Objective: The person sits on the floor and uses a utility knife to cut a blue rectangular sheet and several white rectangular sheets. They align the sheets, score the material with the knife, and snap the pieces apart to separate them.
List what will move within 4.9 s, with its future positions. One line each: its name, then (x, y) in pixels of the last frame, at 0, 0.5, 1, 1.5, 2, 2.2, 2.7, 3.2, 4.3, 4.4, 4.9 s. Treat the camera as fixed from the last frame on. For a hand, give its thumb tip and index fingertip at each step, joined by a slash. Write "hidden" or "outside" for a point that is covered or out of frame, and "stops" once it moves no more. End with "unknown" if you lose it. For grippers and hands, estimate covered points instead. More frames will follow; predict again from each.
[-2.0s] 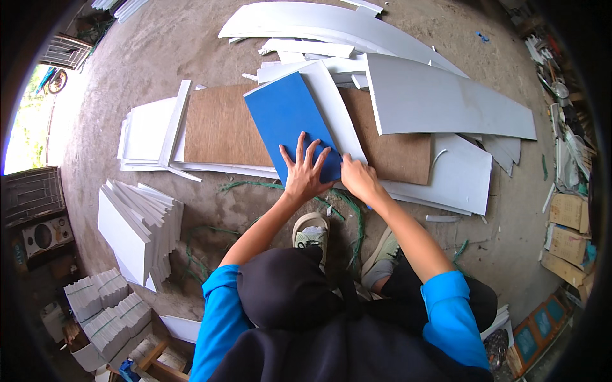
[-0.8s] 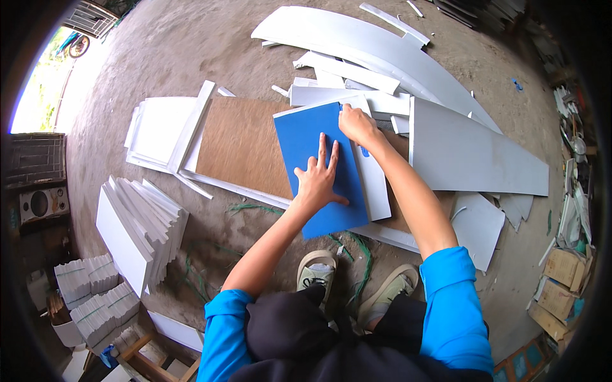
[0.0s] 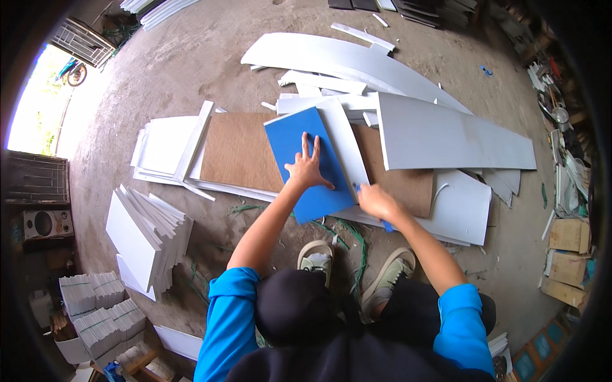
blue utility knife: (373, 207) (333, 134) (339, 144) (363, 217) (363, 223) (363, 224) (340, 136) (340, 134) (363, 174) (350, 146) (336, 133)
right hand: (357, 189)/(363, 192) (321, 117)/(327, 117) (328, 134)/(331, 137) (355, 211)/(359, 208) (352, 216)/(359, 208) (354, 216)/(360, 210) (329, 121)/(334, 121) (327, 125)/(330, 128) (354, 161)/(358, 166) (341, 131)/(346, 135) (323, 117)/(328, 118)

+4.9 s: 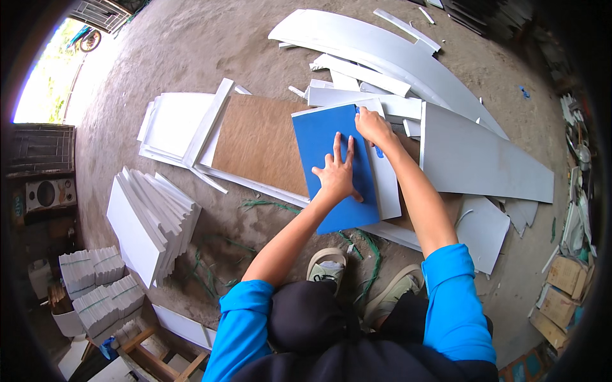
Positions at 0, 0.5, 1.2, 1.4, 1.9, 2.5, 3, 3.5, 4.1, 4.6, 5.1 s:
blue rectangular board: (336, 167) (333, 166) (330, 166) (338, 165) (333, 169) (423, 143) (456, 177) (453, 176) (459, 177) stops
white foam sheet: (384, 180) (384, 180) (384, 180) (384, 180) (382, 173) (498, 240) (431, 262) (413, 239) (334, 232) (318, 215) (312, 213)
blue utility knife: (370, 136) (385, 214) (380, 239) (407, 193) (398, 157) (461, 132) (506, 159) (500, 151) (433, 168) (431, 141) (420, 128)
left hand: (357, 204)/(351, 138) (355, 198)/(347, 134) (354, 196)/(347, 137) (339, 185)/(322, 156) (314, 166)/(304, 167) (416, 125)/(393, 114) (409, 144)/(395, 142) (365, 131)/(356, 115) (316, 131)/(315, 108) (364, 123)/(356, 99) (362, 121)/(354, 99)
right hand: (359, 115)/(363, 117) (378, 197)/(378, 200) (383, 239)/(385, 240) (400, 179)/(403, 182) (397, 140)/(401, 147) (447, 115)/(463, 111) (483, 157)/(486, 151) (498, 155)/(504, 154) (429, 176)/(432, 128) (427, 154)/(430, 121) (425, 138)/(429, 120)

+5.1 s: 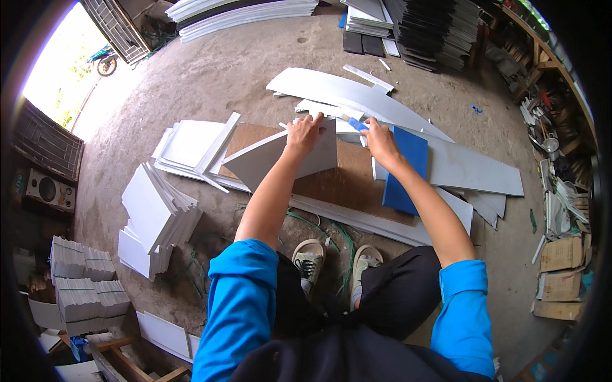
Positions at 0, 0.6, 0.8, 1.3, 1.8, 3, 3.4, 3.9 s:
blue utility knife: (361, 127) (344, 127) (343, 128) (341, 133) (344, 132) (353, 139) (341, 151) (336, 158)
left hand: (325, 130)/(319, 118) (323, 123)/(319, 113) (324, 123)/(320, 112) (325, 124)/(321, 114) (326, 125)/(322, 114) (320, 124)/(338, 107) (320, 126)/(338, 108) (324, 134)/(342, 111)
right hand: (365, 132)/(367, 122) (348, 133)/(355, 132) (346, 137)/(352, 133) (341, 142)/(349, 135) (342, 140)/(351, 137) (356, 146)/(361, 145) (343, 158)/(349, 158) (342, 167)/(341, 166)

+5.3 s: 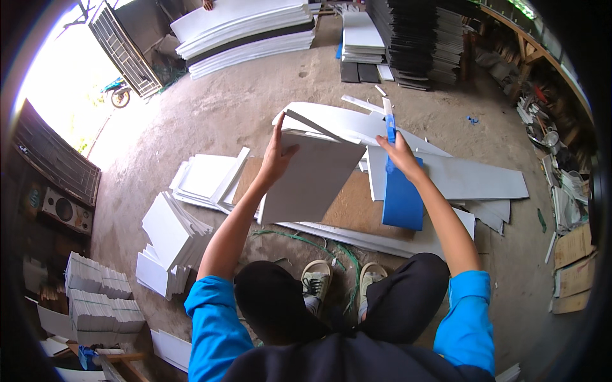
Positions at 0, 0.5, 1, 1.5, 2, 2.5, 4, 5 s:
white foam sheet: (309, 176) (344, 181) (351, 191) (335, 171) (321, 183) (327, 202) (327, 208) (332, 211)
blue utility knife: (391, 132) (403, 121) (399, 128) (375, 125) (372, 149) (356, 186) (329, 175) (337, 183)
left hand: (297, 149)/(283, 115) (315, 143)/(306, 120) (349, 161)/(344, 138) (329, 153)/(326, 130) (315, 148)/(310, 143) (314, 170)/(304, 167) (322, 175)/(317, 172) (323, 175)/(315, 173)
right hand: (376, 138)/(386, 141) (377, 121)/(393, 125) (375, 133)/(390, 131) (363, 129)/(369, 131) (366, 146)/(366, 151) (351, 185)/(356, 191) (330, 178)/(336, 176) (329, 177)/(334, 178)

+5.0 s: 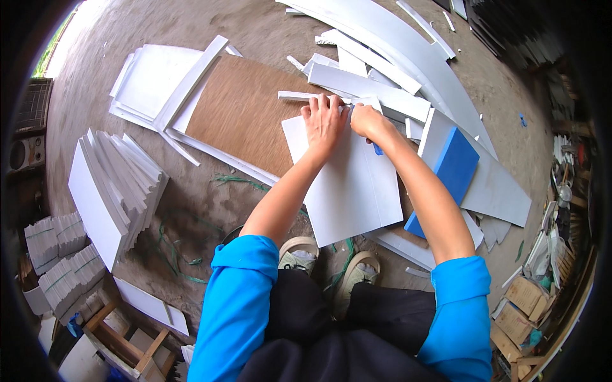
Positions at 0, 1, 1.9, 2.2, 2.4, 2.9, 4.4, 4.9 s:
white foam sheet: (344, 172) (343, 171) (337, 170) (338, 169) (338, 169) (338, 167) (333, 150) (338, 150)
blue utility knife: (365, 131) (373, 150) (376, 186) (377, 199) (377, 209) (374, 225) (377, 219) (414, 189)
left hand: (346, 111)/(335, 103) (345, 111)/(336, 101) (343, 108)/(334, 101) (344, 106)/(334, 100) (343, 107)/(334, 99) (341, 105)/(330, 96) (330, 90)/(314, 82) (345, 113)/(320, 79)
right hand: (357, 118)/(361, 118) (371, 143)/(370, 142) (374, 179)/(376, 179) (376, 197)/(377, 195) (373, 206)/(378, 206) (373, 228)/(377, 226) (378, 222)/(381, 217) (413, 197)/(419, 190)

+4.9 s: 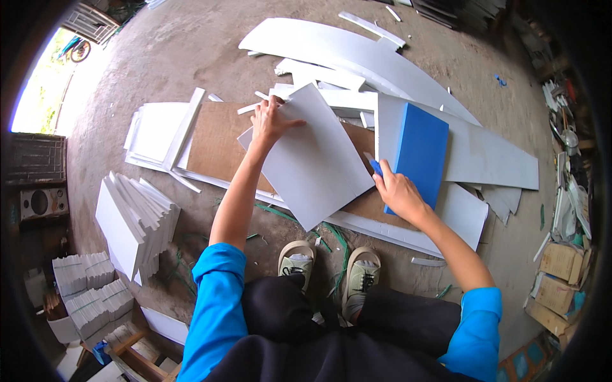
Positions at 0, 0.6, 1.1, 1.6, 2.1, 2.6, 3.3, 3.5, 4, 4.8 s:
white foam sheet: (308, 157) (274, 154) (307, 162) (304, 152) (303, 153) (300, 154) (302, 154) (302, 154) stops
blue utility knife: (378, 170) (372, 142) (394, 140) (372, 134) (355, 126) (344, 122) (343, 121) (343, 119) (337, 105) (343, 115)
left hand: (304, 124)/(279, 103) (280, 105)/(271, 84) (317, 117)/(315, 94) (315, 105)/(314, 65) (315, 105)/(316, 66) (317, 104)/(315, 65) (323, 103)/(307, 94) (323, 104)/(307, 96) (324, 105)/(309, 95) (328, 108)/(313, 95)
right hand: (378, 177)/(384, 169) (374, 164)/(378, 110) (397, 157)/(401, 128) (377, 153)/(388, 145) (362, 150)/(375, 130) (352, 160)/(365, 125) (345, 148)/(354, 133) (346, 142)/(355, 129) (340, 130)/(346, 114) (350, 143)/(356, 127)

